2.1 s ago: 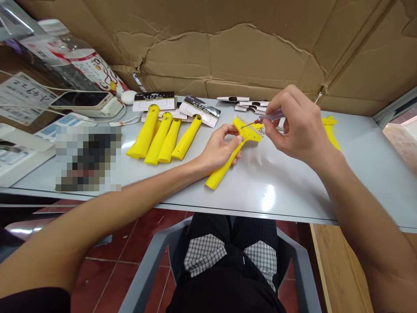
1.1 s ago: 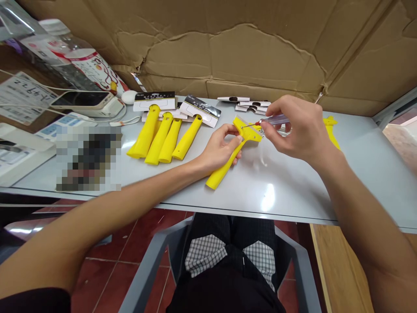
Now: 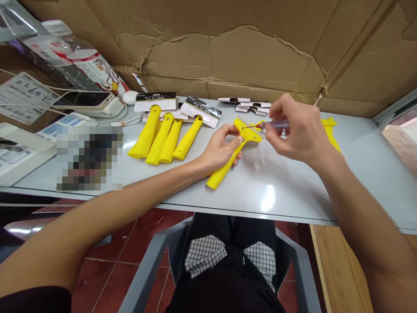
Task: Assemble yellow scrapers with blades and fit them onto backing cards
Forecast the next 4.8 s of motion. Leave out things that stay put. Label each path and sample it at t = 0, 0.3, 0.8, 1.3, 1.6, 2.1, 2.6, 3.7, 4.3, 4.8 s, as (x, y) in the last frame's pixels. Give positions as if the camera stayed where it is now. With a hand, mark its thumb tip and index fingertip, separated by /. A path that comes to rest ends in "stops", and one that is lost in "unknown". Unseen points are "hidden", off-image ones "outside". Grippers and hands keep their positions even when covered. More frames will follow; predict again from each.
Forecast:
clear-handled screwdriver: (268, 124) (268, 126) (268, 126) (267, 122) (267, 122) (264, 122) (265, 122) (261, 121) (264, 122) (267, 124)
right hand: (268, 127)/(268, 123) (264, 125)/(269, 123) (267, 118)/(268, 122) (263, 124)/(261, 124) (265, 123)/(264, 117) (262, 123)/(264, 120) (261, 122)/(266, 120) (267, 123)/(262, 121) (264, 123)/(262, 121) (261, 120)/(266, 122)

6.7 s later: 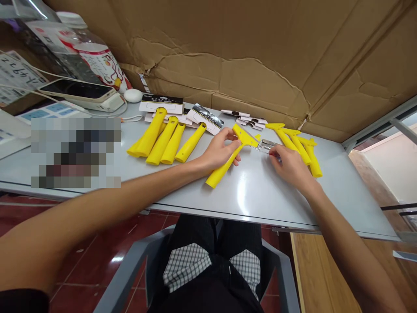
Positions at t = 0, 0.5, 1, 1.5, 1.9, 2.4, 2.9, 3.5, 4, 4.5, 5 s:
yellow scraper with blade: (231, 157) (229, 152) (229, 148) (229, 149) (229, 148) (217, 121) (216, 116) (204, 103) (213, 111) (218, 117) (216, 114)
black and white backing card: (253, 120) (253, 120) (254, 120) (263, 119) (265, 112) (258, 131) (242, 152) (240, 152) (239, 159) (239, 164) (241, 157)
left hand: (240, 141)/(239, 139) (241, 137)/(238, 134) (237, 132)/(232, 130) (238, 133)/(232, 131) (237, 131)/(230, 129) (217, 106)/(208, 107) (218, 108)/(206, 107) (205, 89)/(196, 85) (215, 97)/(203, 96) (217, 99)/(204, 99) (217, 97)/(209, 90)
right hand: (273, 157)/(269, 156) (270, 155)/(269, 153) (260, 122)/(265, 121) (274, 118)/(278, 114) (276, 111)/(280, 108) (272, 131)/(275, 128) (256, 146)/(257, 140) (248, 162)/(253, 167) (249, 162)/(248, 169) (252, 164)/(250, 173) (250, 170)/(246, 165)

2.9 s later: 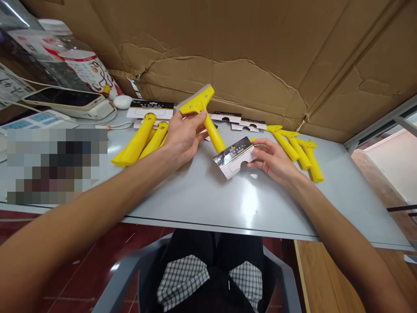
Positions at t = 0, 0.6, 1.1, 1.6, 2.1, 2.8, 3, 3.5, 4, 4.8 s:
yellow scraper with blade: (207, 120) (194, 107) (204, 114) (208, 121) (206, 117) (227, 139) (232, 143) (243, 163) (238, 166) (238, 190)
black and white backing card: (235, 157) (234, 158) (232, 165) (231, 172) (233, 164) (230, 155) (233, 151) (239, 141) (232, 136) (235, 159)
left hand: (209, 111)/(196, 110) (192, 92)/(184, 88) (203, 100)/(192, 99) (206, 102)/(192, 102) (205, 100)/(198, 93) (227, 125)/(213, 115) (226, 123)/(219, 116) (241, 152)/(233, 126) (224, 131)/(218, 124) (226, 148)/(230, 153)
right hand: (251, 151)/(252, 144) (242, 169)/(248, 173) (243, 169)/(244, 176) (245, 172)/(245, 181) (244, 177)/(240, 172) (236, 164)/(235, 165) (239, 156)/(237, 158) (245, 153)/(252, 138) (237, 170)/(252, 132) (234, 176)/(235, 175)

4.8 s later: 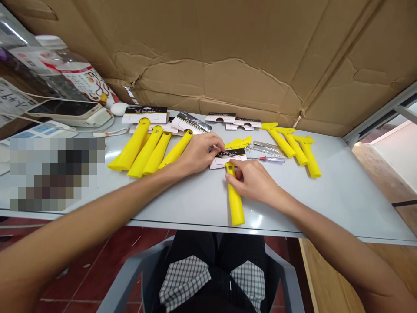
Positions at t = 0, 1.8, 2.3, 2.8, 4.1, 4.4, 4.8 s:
yellow scraper with blade: (233, 190) (224, 179) hidden hidden (168, 149) stops
black and white backing card: (229, 158) (229, 152) hidden hidden (175, 124) stops
yellow scraper handle: (280, 139) (280, 139) (280, 139) (280, 139) (282, 139) (239, 174) (239, 179)
left hand: (220, 148)/(225, 153) (227, 170)/(230, 163) unknown
right hand: (228, 176)/(231, 175) (242, 193)/(246, 171) (242, 194)/(246, 172) (243, 194)/(245, 174) (291, 154)/(289, 155) (243, 191)/(247, 189) (267, 160)/(261, 165)

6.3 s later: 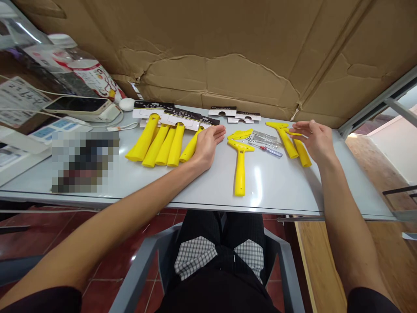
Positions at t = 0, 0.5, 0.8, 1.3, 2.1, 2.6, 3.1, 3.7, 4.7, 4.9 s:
small yellow clamp plate: (298, 134) (306, 136) (311, 137) (309, 134) (253, 133) stops
thin metal blade: hidden hidden hidden hidden hidden hidden hidden (259, 142) (266, 142) (268, 143)
left hand: (216, 128)/(223, 128) (218, 128)/(224, 129) (218, 129)/(224, 130) (218, 130)/(224, 130) (224, 135)/(226, 132) (232, 146)/(234, 136) (216, 127)/(222, 126) (229, 140)/(234, 136) (236, 148)/(233, 145) (233, 151)/(228, 147)
right hand: (308, 119)/(294, 126) (300, 139)/(304, 136) (308, 138)/(310, 138) (312, 145)/(316, 145) (262, 138)/(262, 137) (259, 135)/(258, 138) (283, 116)/(277, 121) (264, 155)/(263, 153) (270, 144)/(269, 150) (276, 141)/(274, 147)

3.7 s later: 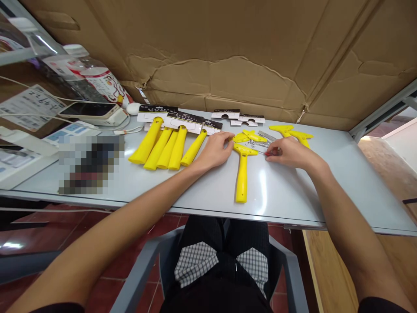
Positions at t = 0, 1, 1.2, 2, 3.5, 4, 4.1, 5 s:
thin metal blade: (264, 145) (271, 145) (273, 146) (258, 137) (250, 141) stops
left hand: (233, 143)/(237, 139) (239, 151)/(236, 148) (236, 154)/(231, 150) (248, 139)/(251, 141) (251, 142)/(250, 147) (247, 138)/(245, 144) (246, 138)/(245, 145) (242, 137)/(241, 143)
right hand: (268, 158)/(268, 157) (275, 147)/(274, 154) (282, 144)/(279, 150) (268, 139)/(262, 143) (261, 145)/(257, 148) (257, 146)/(253, 143) (257, 146)/(255, 143) (257, 144)/(260, 144)

